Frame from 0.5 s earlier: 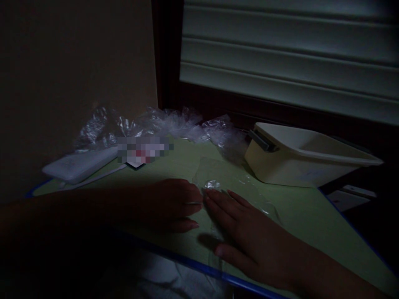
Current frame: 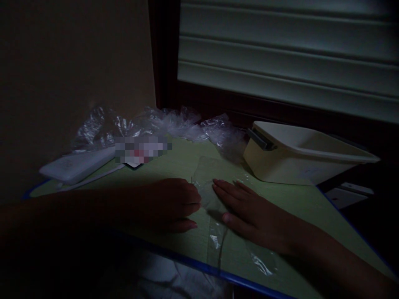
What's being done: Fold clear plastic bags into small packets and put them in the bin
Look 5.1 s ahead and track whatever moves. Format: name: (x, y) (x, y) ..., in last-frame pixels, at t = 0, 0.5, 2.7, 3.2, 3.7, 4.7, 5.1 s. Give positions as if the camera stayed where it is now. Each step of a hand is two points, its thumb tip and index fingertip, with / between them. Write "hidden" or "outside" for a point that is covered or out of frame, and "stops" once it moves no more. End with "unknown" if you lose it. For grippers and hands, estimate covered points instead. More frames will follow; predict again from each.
right hand: (219, 221)/(212, 188) (216, 230)/(207, 188) (221, 238)/(213, 233) (212, 284)/(211, 246) (214, 235)/(212, 242) (222, 199)/(216, 192) (222, 209)/(210, 202)

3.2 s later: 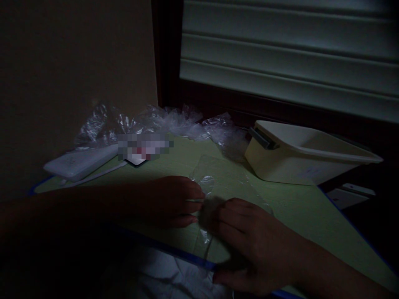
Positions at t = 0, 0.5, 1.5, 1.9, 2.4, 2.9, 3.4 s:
right hand: (213, 280)/(213, 243) (216, 232)/(214, 239) (223, 197)/(217, 191) (223, 207)/(212, 200) (208, 245)/(206, 195) (208, 241)/(205, 194) (208, 246)/(204, 204)

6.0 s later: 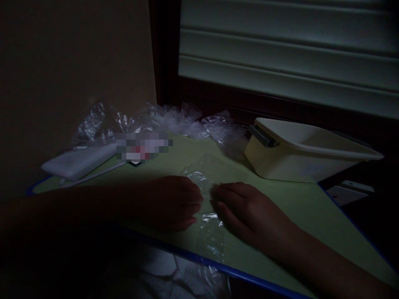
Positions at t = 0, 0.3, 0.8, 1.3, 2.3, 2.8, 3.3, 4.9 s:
right hand: (220, 205)/(212, 201) (213, 249)/(214, 233) (211, 280)/(207, 250) (220, 238)/(218, 244) (222, 225)/(218, 219) (220, 211)/(220, 219) (216, 200)/(210, 204) (225, 235)/(214, 234)

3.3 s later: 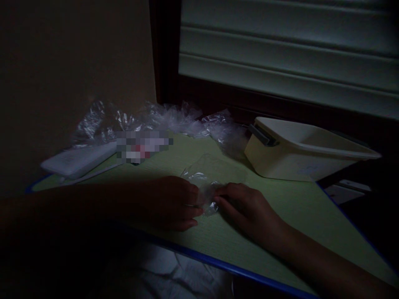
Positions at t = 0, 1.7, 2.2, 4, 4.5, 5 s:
right hand: (217, 198)/(211, 202) (225, 233)/(214, 232) (223, 230)/(206, 224) (234, 210)/(218, 209) (245, 198)/(228, 196) (248, 197)/(231, 191)

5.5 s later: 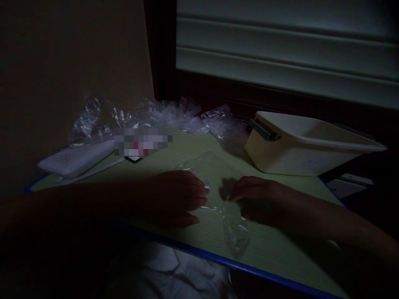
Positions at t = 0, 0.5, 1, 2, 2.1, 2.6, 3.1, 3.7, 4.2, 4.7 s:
left hand: (199, 220)/(205, 206) (198, 224)/(199, 211) (199, 224)/(202, 214) (198, 223)/(202, 215) (197, 225)/(202, 216) (199, 228)/(202, 219) (200, 223)/(201, 219) (198, 226)/(195, 218) (197, 226)/(197, 218) (198, 227)/(202, 219)
right hand: (245, 211)/(228, 205) (248, 257)/(239, 241) (243, 248)/(248, 259) (239, 228)/(241, 235) (237, 212)/(239, 220) (229, 194)/(226, 200) (227, 197)/(222, 195) outside/(215, 245) (235, 261)/(215, 235) (226, 227)/(223, 235)

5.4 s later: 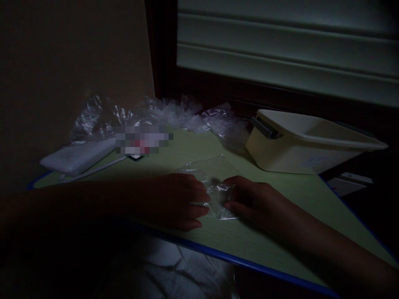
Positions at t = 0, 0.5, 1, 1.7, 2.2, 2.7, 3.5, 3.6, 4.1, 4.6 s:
clear plastic bag: (217, 187) (217, 186) (217, 183) (218, 183) (215, 182) (211, 185) (211, 190) (211, 192) stops
right hand: (228, 203)/(220, 193) (229, 199)/(218, 186) (225, 203)/(224, 209) (242, 223)/(239, 231) (239, 213)/(228, 217) (249, 196)/(238, 200) (239, 188)/(234, 192) (239, 188)/(231, 188) (240, 179)/(229, 175) (231, 169)/(230, 168)

